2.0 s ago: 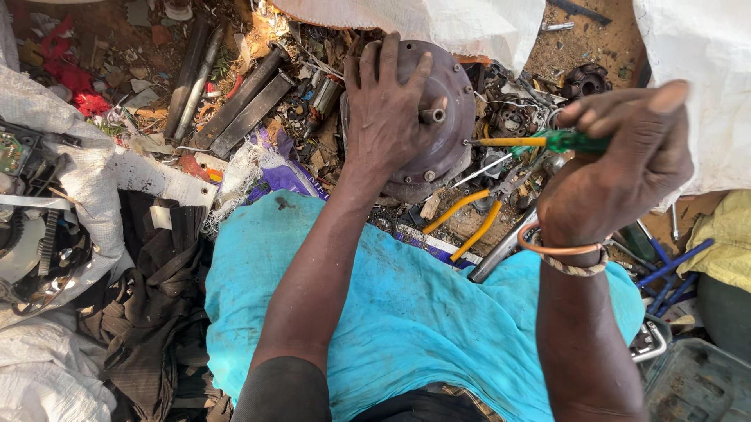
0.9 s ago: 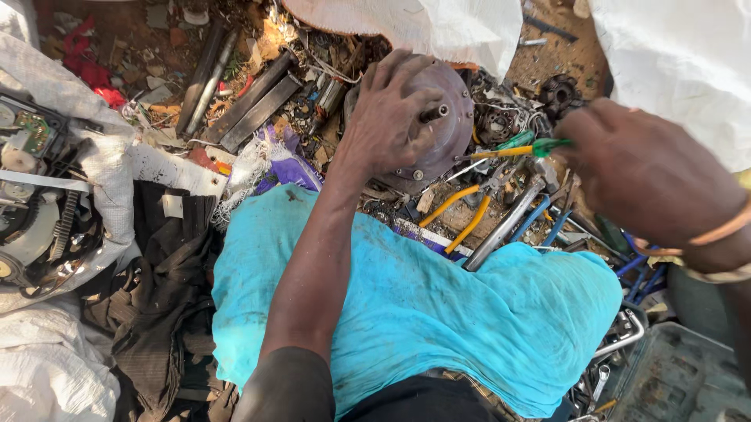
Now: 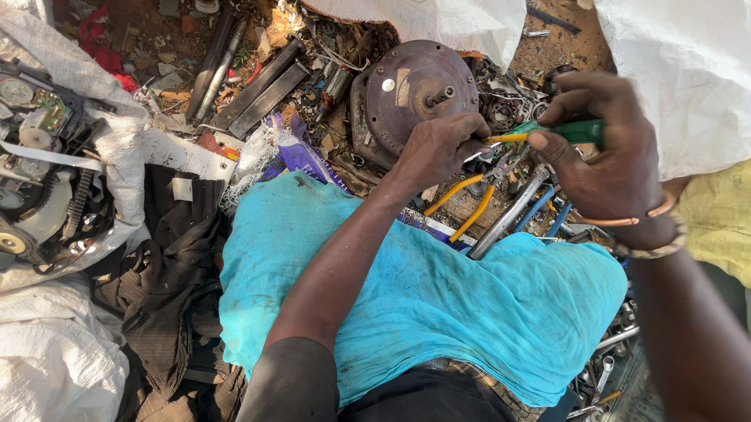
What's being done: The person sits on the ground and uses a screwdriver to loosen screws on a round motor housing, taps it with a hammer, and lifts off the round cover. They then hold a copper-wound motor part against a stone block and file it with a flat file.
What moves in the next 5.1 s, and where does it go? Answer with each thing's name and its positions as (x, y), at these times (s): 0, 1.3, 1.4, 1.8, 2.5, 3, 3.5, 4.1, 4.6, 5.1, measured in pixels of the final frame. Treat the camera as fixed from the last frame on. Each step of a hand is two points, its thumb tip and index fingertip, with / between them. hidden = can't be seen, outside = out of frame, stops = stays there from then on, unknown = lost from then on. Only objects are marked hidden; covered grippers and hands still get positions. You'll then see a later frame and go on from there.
green-handled screwdriver with yellow shaft: (537, 136) (541, 127) (538, 130) (539, 124) (530, 122) (526, 131) (531, 129) (601, 153) (567, 178) (589, 151)
left hand: (487, 150)/(482, 135) (483, 153)/(487, 130) (479, 151)/(485, 131) (480, 150)/(481, 136) (483, 152)/(492, 137) (485, 153)/(492, 139) (458, 156)/(481, 137) (457, 145)/(480, 125) (287, 132)/(286, 118) (160, 67)/(123, 51)
right hand: (527, 137)/(559, 89) (494, 135)/(510, 121) (495, 135)/(511, 114) (553, 117)/(590, 117) (548, 129)/(557, 114) (557, 141)/(550, 120) (555, 146)/(553, 119) (636, 164)/(641, 168) (576, 193)/(560, 191) (599, 164)/(592, 162)

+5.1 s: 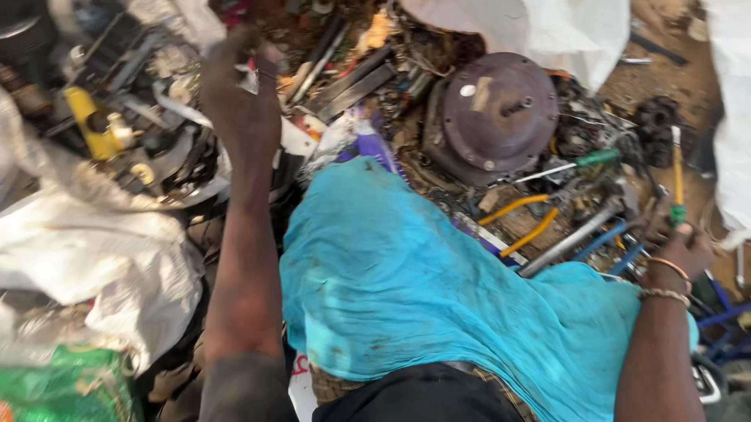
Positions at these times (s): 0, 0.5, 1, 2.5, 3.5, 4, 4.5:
green-handled screwdriver with yellow shaft: (678, 192) (642, 228) stops
maroon housing plate with centre hole: (499, 111) (500, 117) (539, 110) hidden hidden hidden hidden
maroon domed motor cover: hidden hidden hidden (511, 167) (504, 166) (528, 138) (508, 126)
left hand: (283, 51)/(258, 37) (454, 91)/(443, 94) (479, 93)/(468, 95) (474, 121)/(476, 120) (457, 126)/(452, 118) (467, 106)/(482, 77) (463, 95)/(471, 66)
right hand: (689, 209)/(681, 206) (560, 126)/(557, 125) (653, 92)/(604, 88) (564, 167)/(563, 147) (556, 159)/(548, 143) (592, 129)/(576, 115) (573, 117)/(569, 108)

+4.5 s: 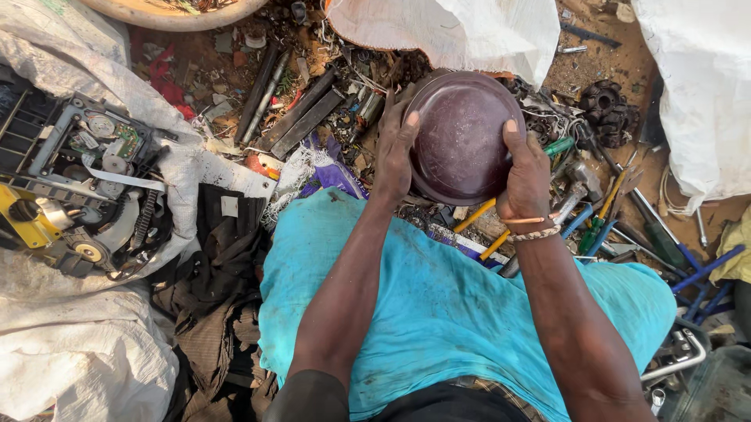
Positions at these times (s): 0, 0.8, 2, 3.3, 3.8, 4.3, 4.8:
maroon housing plate with centre hole: hidden (442, 133) (438, 133) (85, 21) (17, 176) (17, 176) (47, 185)
maroon domed motor cover: (462, 137) (517, 207) (491, 213) stops
copper-wound stator with shaft: hidden (532, 193) (496, 213) stops
yellow-edged ring: hidden (443, 133) outside hidden hidden hidden hidden
white woven scrap sack: (111, 170) (111, 170) (111, 170) (70, 165) (70, 172) (90, 160) (80, 160)
left hand: (412, 115)/(416, 81) (451, 195)/(445, 173) (413, 126)/(386, 101) outside outside (106, 213)/(51, 188) (144, 160)/(75, 124)
right hand: (523, 119)/(518, 108) (505, 224)/(518, 209) outside (158, 90)/(142, 28) (160, 147)/(172, 98) (188, 131)/(205, 130) (254, 198)/(251, 171)

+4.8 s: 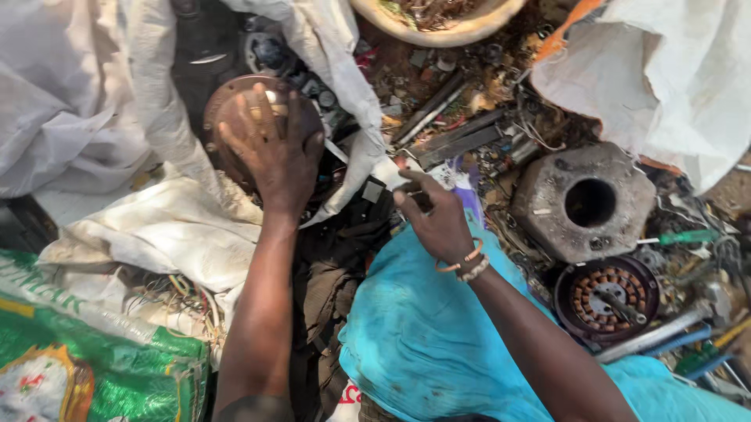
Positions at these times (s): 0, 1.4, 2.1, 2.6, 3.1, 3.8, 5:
maroon domed motor cover: (607, 300) (659, 247) (620, 233) outside (632, 292) (641, 286) outside
left hand: (322, 134)/(297, 90) (555, 207)/(585, 198) (587, 217)/(587, 192) (541, 192)/(555, 193) (510, 166)/(525, 166) (504, 158)/(513, 157) (453, 138)/(462, 135)
right hand: (401, 198)/(406, 175) (734, 296)/(746, 287) (667, 249)/(639, 233) outside (648, 305)/(667, 294) (684, 313)/(693, 298) outside

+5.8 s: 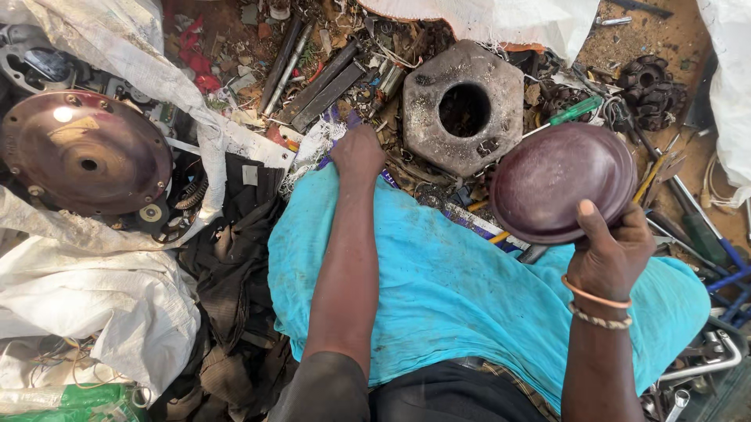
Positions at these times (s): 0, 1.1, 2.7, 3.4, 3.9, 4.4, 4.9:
maroon domed motor cover: (562, 183) (506, 227) (505, 226) (167, 161) (37, 105) (69, 126) (69, 126)
left hand: (372, 143)/(368, 139) (380, 147)/(374, 131) outside (104, 170)/(100, 148) (78, 123)/outside (369, 68)/(353, 47) (412, 72)/(408, 59)
right hand: (586, 206)/(604, 194) (513, 255)/(522, 246) (517, 247)/(525, 237) (494, 235)/(476, 215) (530, 205)/(560, 187) (507, 176)/(516, 167) (512, 125)/(524, 109)

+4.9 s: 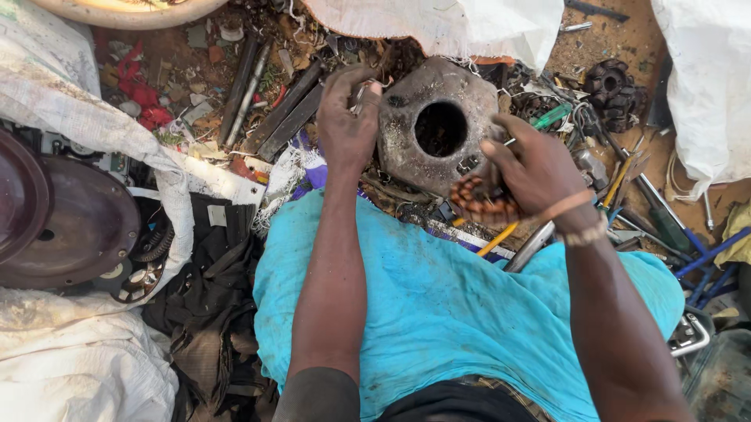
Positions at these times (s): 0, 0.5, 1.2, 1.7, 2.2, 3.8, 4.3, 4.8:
copper-wound stator with shaft: (487, 198) (463, 133) (449, 115) (445, 126) stops
white sack with orange trim: (440, 26) (440, 26) (440, 26) outside outside hidden (479, 25) (479, 25)
metal hacksaw: hidden hidden hidden hidden hidden outside outside (556, 375)
left hand: (380, 89)/(374, 75) (453, 161)/(442, 132) (443, 141)/(421, 121) (373, 86)/(373, 96) (360, 85)/(370, 97) (315, 81)/(302, 87) (324, 85)/(331, 92) (347, 90)/(355, 104)
right hand: (488, 139)/(497, 120) (497, 93)/(486, 121) (464, 40)/(472, 37) unknown

